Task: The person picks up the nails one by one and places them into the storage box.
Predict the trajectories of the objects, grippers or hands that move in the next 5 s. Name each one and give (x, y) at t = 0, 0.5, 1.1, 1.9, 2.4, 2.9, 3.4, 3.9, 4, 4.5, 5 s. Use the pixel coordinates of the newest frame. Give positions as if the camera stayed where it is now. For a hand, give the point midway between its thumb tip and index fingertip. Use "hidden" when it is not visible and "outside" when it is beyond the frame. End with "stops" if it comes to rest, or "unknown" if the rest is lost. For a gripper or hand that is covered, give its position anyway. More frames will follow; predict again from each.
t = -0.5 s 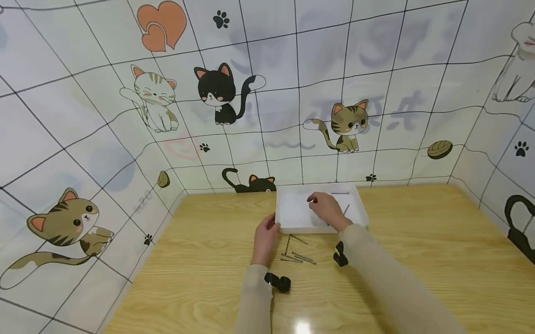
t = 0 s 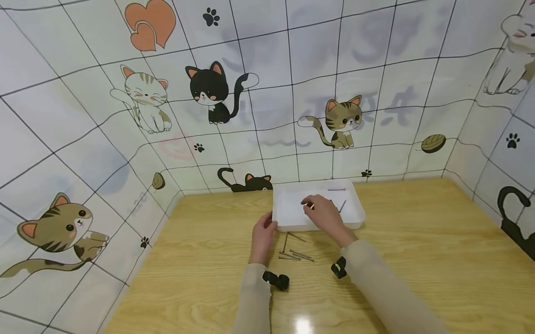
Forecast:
steel nail: (300, 254) (300, 254) (300, 254) (300, 254) (295, 250) (297, 249) (303, 245) (306, 240) (307, 239) (314, 229) (319, 214)
right hand: (306, 206) (304, 214) (300, 224) (299, 248) (301, 250) (304, 250) (304, 242) (307, 237) (308, 237) (314, 228) (322, 213)

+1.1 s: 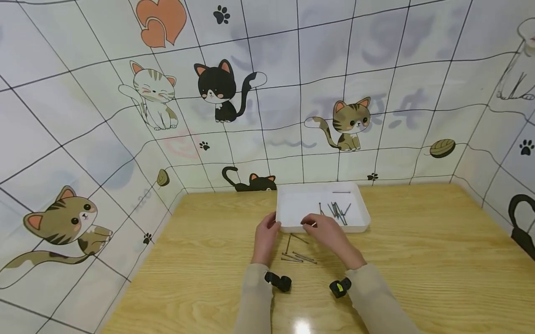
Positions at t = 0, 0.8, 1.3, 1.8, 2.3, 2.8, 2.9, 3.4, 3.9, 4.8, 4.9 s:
steel nail: (303, 256) (303, 256) (299, 252) (301, 251) (307, 247) (310, 242) (311, 241) (318, 231) (324, 216) (316, 210) (316, 210)
right hand: (305, 226) (303, 250) (305, 253) (308, 252) (308, 244) (311, 239) (312, 239) (318, 230) (327, 215) (317, 208) (317, 210)

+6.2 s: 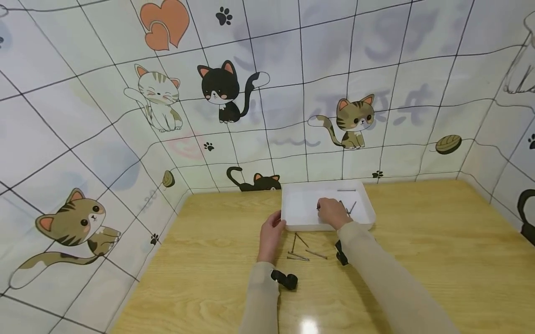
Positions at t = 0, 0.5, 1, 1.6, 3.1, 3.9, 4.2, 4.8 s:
right hand: (323, 210) (323, 210) (324, 210) (324, 211) (319, 211) (318, 223) (314, 228) (312, 242)

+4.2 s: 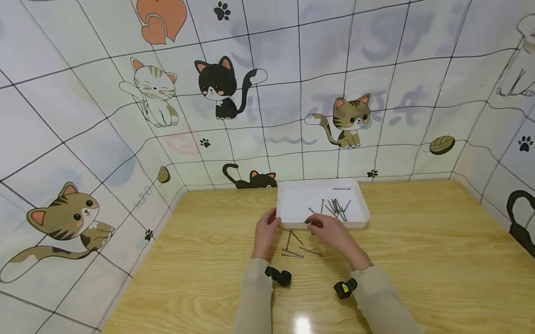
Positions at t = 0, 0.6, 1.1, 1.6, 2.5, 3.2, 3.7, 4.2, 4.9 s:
steel nail: (310, 251) (310, 251) (310, 251) (306, 252) (307, 252) (308, 253) (310, 253) (311, 252) (322, 228)
right hand: (309, 226) (306, 239) (304, 250) (306, 255) (313, 257) (316, 255) (316, 255) (317, 253) (319, 220)

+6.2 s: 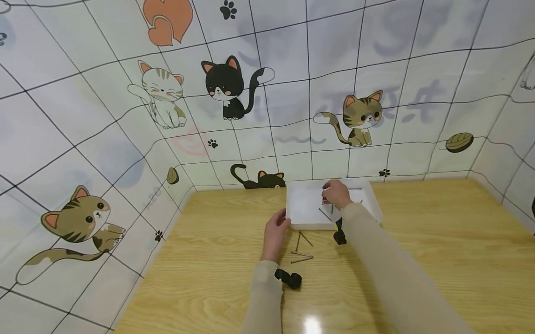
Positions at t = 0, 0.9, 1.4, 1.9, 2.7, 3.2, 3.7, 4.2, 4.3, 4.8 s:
right hand: (327, 190) (326, 198) (326, 198) (325, 195) (327, 197) (327, 210) (323, 217) (317, 226) (315, 229) (309, 245)

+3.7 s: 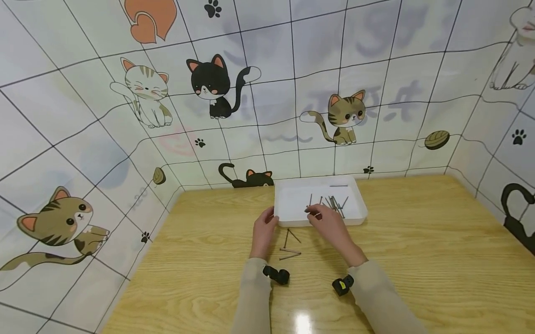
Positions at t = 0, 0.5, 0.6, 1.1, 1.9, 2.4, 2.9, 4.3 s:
steel nail: (290, 251) (290, 251) (290, 251) (290, 251) (290, 251) (290, 256) (290, 254) (310, 221)
right hand: (309, 213) (304, 222) (302, 226) (296, 241) (295, 255) (297, 257) (300, 257) (308, 216)

